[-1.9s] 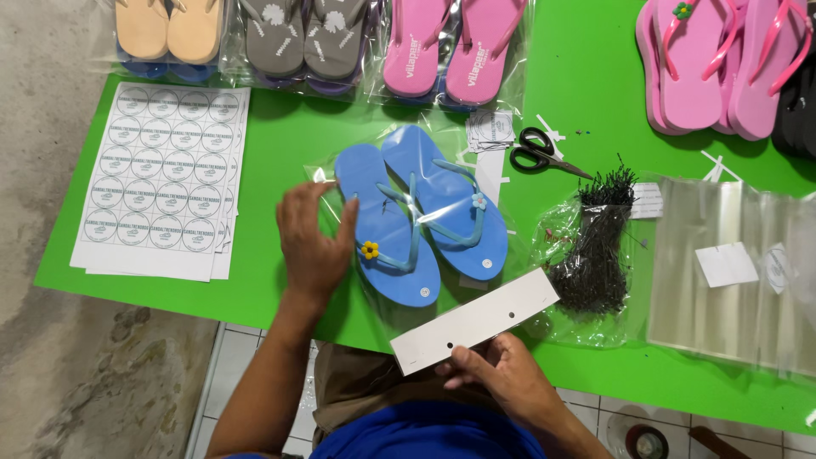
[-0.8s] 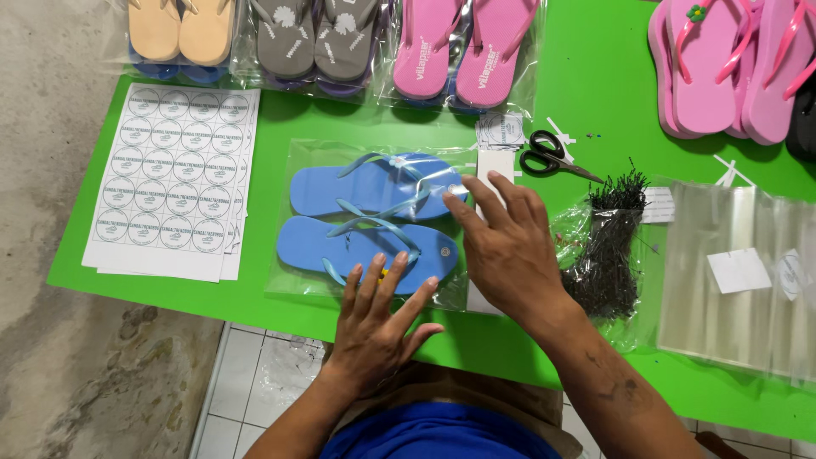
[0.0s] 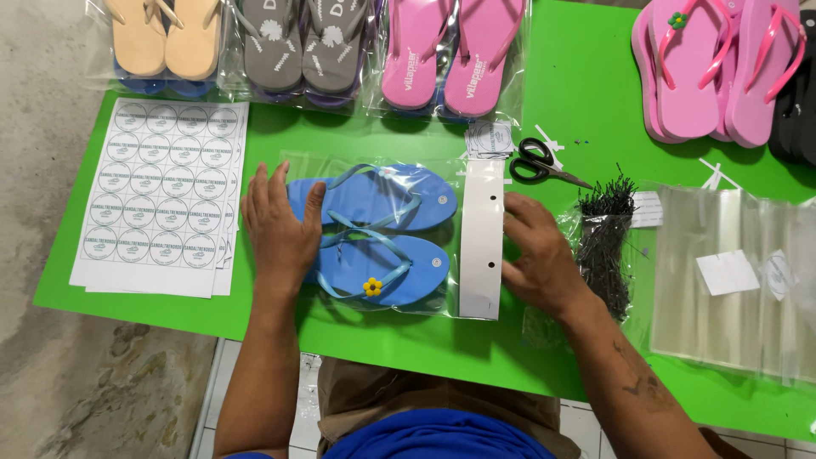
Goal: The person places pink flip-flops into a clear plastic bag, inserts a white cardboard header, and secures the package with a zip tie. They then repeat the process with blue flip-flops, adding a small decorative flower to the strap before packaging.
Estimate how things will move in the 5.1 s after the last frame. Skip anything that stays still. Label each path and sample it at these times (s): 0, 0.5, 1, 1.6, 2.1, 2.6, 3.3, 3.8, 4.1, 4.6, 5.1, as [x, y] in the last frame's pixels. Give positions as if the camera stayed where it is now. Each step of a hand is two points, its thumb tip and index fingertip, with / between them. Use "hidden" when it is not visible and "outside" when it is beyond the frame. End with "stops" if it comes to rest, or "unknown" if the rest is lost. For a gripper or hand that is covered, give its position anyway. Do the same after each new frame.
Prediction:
black-handled scissors: [546, 167] [546, 167] [546, 167] [546, 167] [546, 167] [551, 163] [546, 161] [568, 175] stops
left hand: [324, 187]/[285, 163] [337, 198]/[303, 176] [335, 199]/[298, 176] [327, 196]/[291, 171] [459, 158]/[453, 144] [519, 157]/[508, 130] [510, 164]/[509, 132] [512, 146]/[510, 141] [492, 148]/[504, 136] stops
right hand: [478, 253]/[479, 209] [421, 265]/[408, 228] [415, 293]/[409, 225] [530, 235]/[527, 203] [592, 205]/[596, 195] [550, 215]/[554, 205] stops

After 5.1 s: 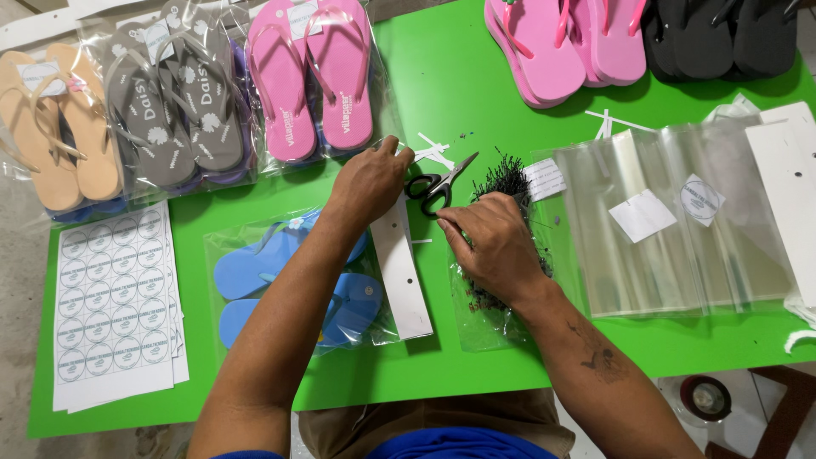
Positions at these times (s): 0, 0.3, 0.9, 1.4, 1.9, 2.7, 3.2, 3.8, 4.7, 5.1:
small white label with round logo: hidden hidden hidden hidden hidden [394, 163] [402, 159] [405, 164] [459, 188] [456, 189]
left hand: [395, 172]/[400, 160] [393, 174]/[400, 161] [392, 175]/[398, 162] [389, 166]/[390, 161] [385, 163]/[393, 148] [388, 171]/[385, 163] [415, 173]/[389, 177] [395, 165]/[386, 172] [423, 187]/[428, 164] [444, 193]/[438, 193]
right hand: [440, 226]/[440, 216] [441, 226]/[441, 215] [441, 226]/[441, 216] [440, 226]/[440, 216] [440, 228]/[440, 218] [442, 223]/[443, 215] [442, 225]/[442, 216] [445, 224]/[445, 216] [470, 202]/[469, 214] [468, 199]/[464, 206]

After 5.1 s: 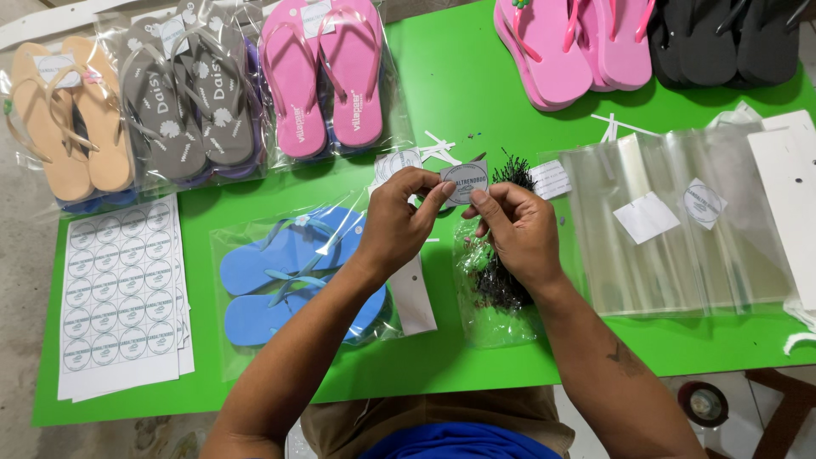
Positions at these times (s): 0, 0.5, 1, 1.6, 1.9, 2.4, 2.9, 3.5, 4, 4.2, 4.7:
clear bag of blue flip-flops with white header: [320, 277] [320, 277] [320, 277] [306, 286] [312, 283] [304, 286] [302, 287] [296, 295] [315, 289] [316, 291] [332, 297]
small white label with round logo: [464, 182] [454, 207] [454, 223] [439, 237] [389, 268] [360, 265] [359, 272] [356, 269] [356, 269] [354, 268] [359, 261]
left hand: [451, 187]/[445, 187] [440, 211]/[431, 201] [297, 256]/[279, 238] [352, 323]/[316, 299] [350, 326]/[316, 301] [352, 326]/[321, 304] [353, 327]/[324, 305] [299, 315]/[272, 299] [266, 237]/[246, 219] [257, 263]/[238, 254] [291, 226]/[286, 219]
right hand: [475, 194]/[470, 201] [457, 214]/[464, 203] [463, 214]/[457, 221] [443, 240]/[432, 237] [410, 257]/[407, 263] [372, 261]/[378, 264] [363, 261]/[380, 269] [436, 227]/[427, 251] [409, 296]/[434, 284] [407, 279]/[432, 269] [415, 246]/[420, 217]

